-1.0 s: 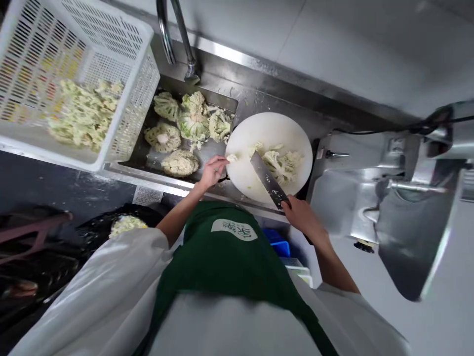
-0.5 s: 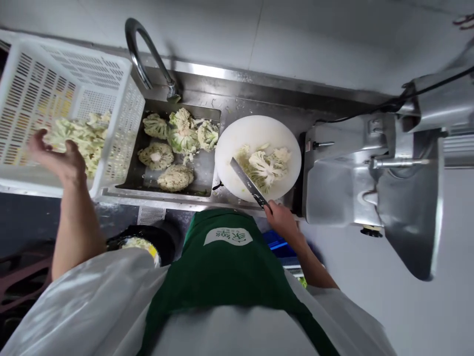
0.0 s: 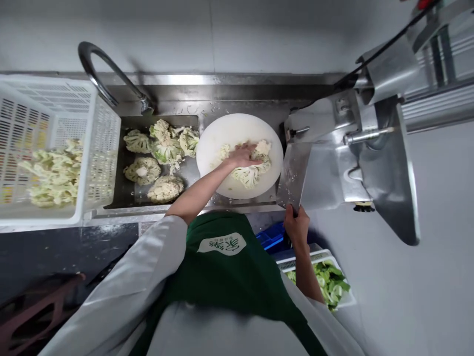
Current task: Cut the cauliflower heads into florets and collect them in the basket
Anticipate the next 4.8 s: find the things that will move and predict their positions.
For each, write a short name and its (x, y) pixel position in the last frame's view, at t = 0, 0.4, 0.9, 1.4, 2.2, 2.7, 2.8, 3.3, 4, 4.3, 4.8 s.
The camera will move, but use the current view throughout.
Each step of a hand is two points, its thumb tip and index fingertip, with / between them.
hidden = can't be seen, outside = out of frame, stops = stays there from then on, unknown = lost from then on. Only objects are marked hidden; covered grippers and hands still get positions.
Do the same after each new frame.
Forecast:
steel cleaver: (293, 179) (293, 187) (289, 180) (240, 180) (232, 171) (229, 170) (228, 172) (225, 176) (228, 160) (224, 158) (214, 160)
cauliflower branch: hidden (245, 149) (239, 149) (218, 169) (216, 175) (219, 174) (219, 174) (218, 177) (221, 172) (218, 173) (215, 174)
left hand: (262, 164)/(255, 147) (254, 166)/(251, 147) (243, 153)/(237, 146) (219, 175)/(213, 166) (213, 175)/(213, 175) (215, 174)/(217, 173) (215, 176)/(218, 175) (222, 179)/(224, 182) (220, 177)/(221, 176) (218, 177)/(218, 176) (215, 175)/(215, 175)
right hand: (288, 205)/(286, 208) (289, 209)/(285, 213) (287, 201)/(284, 205) (253, 203)/(253, 205) (242, 189)/(244, 191) (242, 190)/(243, 192) (241, 191)/(243, 193) (247, 199)/(244, 197) (240, 183)/(239, 183) (234, 185)/(234, 186) (226, 182)/(226, 183)

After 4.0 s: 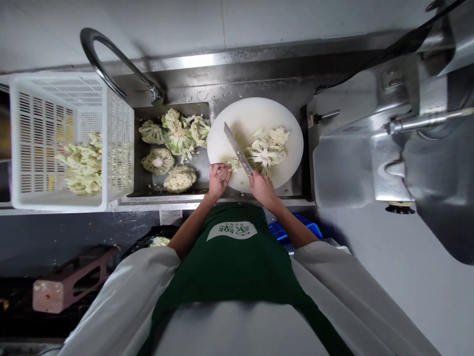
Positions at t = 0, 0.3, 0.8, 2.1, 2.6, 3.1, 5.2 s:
steel cleaver: (239, 152) (235, 151) (224, 152) (248, 138) (243, 149) (230, 144) (298, 167)
chunky cauliflower piece: (279, 136) (279, 136) (279, 136) (279, 136) (279, 136) (279, 136) (241, 126)
left hand: (231, 171)/(232, 170) (228, 171)/(228, 169) (225, 169)/(225, 168) (237, 170)/(230, 160) (229, 171)/(227, 164) (229, 169)/(228, 162) (238, 131)/(239, 126)
right hand: (252, 177)/(251, 177) (245, 180)/(245, 181) (236, 176)/(237, 177) (253, 163)/(254, 165) (251, 173)/(252, 175) (239, 169)/(242, 172) (295, 184)/(292, 187)

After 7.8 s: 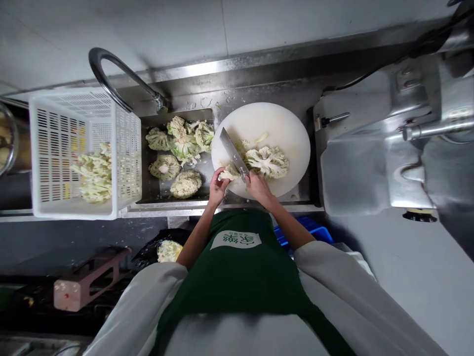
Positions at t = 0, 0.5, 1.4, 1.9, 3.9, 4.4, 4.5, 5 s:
steel cleaver: (235, 155) (236, 154) (276, 142) hidden (294, 168) (284, 163) (282, 161) (278, 176)
chunky cauliflower piece: (229, 173) (226, 173) (233, 167) (76, 195) hidden hidden hidden hidden
left hand: (229, 179)/(225, 169) (227, 178)/(224, 175) (236, 169)/(233, 162) (59, 186)/(72, 188) (280, 154)/(279, 137) stops
right hand: (245, 177)/(247, 177) (248, 180)/(249, 179) (277, 172)/(277, 173) unknown

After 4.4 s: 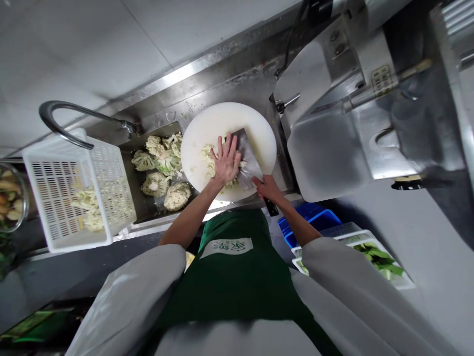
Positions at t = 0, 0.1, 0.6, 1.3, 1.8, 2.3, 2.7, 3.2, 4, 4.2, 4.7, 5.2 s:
steel cleaver: (248, 161) (246, 159) (244, 176) (204, 169) (201, 171) (185, 160) (189, 159) (197, 159) (206, 194) (211, 193) (208, 194) (218, 184)
cauliflower stem piece: hidden hidden hidden (207, 171) (195, 180) (198, 183) (197, 186) (196, 192) hidden hidden hidden hidden
left hand: (240, 153)/(235, 137) (241, 153)/(235, 137) (239, 153)/(234, 137) (194, 170)/(193, 162) (198, 181)/(193, 177) (201, 182)/(195, 181) (201, 186)/(196, 184) (198, 192)/(194, 193) unknown
right hand: (251, 179)/(257, 185) (248, 177)/(254, 184) (242, 181)/(248, 189) (222, 200)/(219, 189) (221, 193)/(223, 195) (206, 183)/(213, 183) (206, 176)/(212, 177) (212, 183)/(218, 184) (225, 205)/(231, 208) (226, 205)/(232, 206) (224, 206)/(228, 203) (233, 199)/(237, 199)

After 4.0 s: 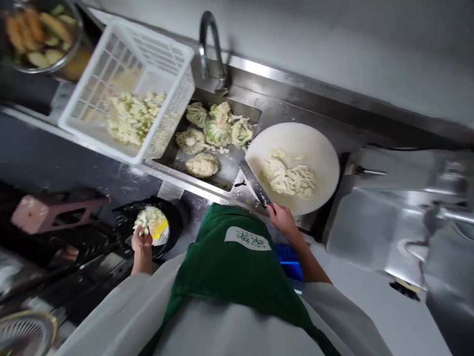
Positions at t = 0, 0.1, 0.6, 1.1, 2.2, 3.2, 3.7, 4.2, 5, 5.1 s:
steel cleaver: (256, 185) (258, 187) (257, 186) (272, 185) (276, 185) (274, 188) (274, 201) (271, 196) (277, 194) (277, 194)
small cauliflower floret: hidden hidden (263, 150) hidden (265, 173) (262, 169) hidden hidden hidden hidden
cauliflower floret cluster: hidden hidden hidden (294, 163) (294, 163) (294, 163) (294, 163) (290, 151) (272, 174) (272, 179)
right hand: (270, 207)/(269, 212) (268, 207)/(269, 211) (267, 206)/(267, 206) (278, 207)/(276, 208) (282, 208)/(281, 210) (278, 211)/(277, 213) (292, 225)/(291, 226) (280, 218)/(279, 219) stops

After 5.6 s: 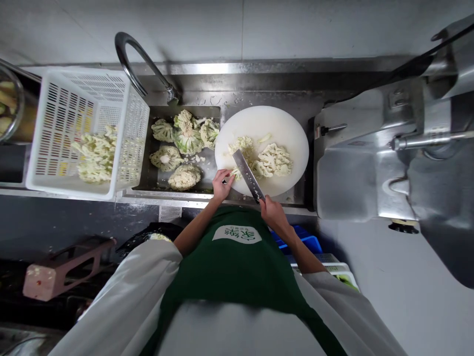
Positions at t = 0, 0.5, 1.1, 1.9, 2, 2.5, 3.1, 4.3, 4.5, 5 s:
steel cleaver: (249, 177) (247, 182) (295, 178) (291, 178) (284, 176) (288, 176) (273, 190) (268, 190) (265, 194) (261, 197)
thin cauliflower sprig: hidden hidden hidden hidden hidden (256, 169) (256, 175) (254, 177) (252, 178) (250, 178)
left hand: (234, 176)/(233, 173) (234, 175)/(232, 174) (260, 155)/(264, 153) (181, 171)/(179, 172) (168, 188)/(166, 185) (254, 169)/(263, 169) (254, 173)/(255, 171) (250, 177)/(249, 177) stops
right hand: (260, 201)/(262, 203) (260, 202)/(262, 205) (294, 201)/(294, 201) (291, 202)/(291, 205) (288, 202)/(288, 204) (288, 201)/(288, 206) (280, 218)/(280, 220) (276, 217)/(276, 220) (273, 221)/(272, 224) (267, 222)/(267, 226)

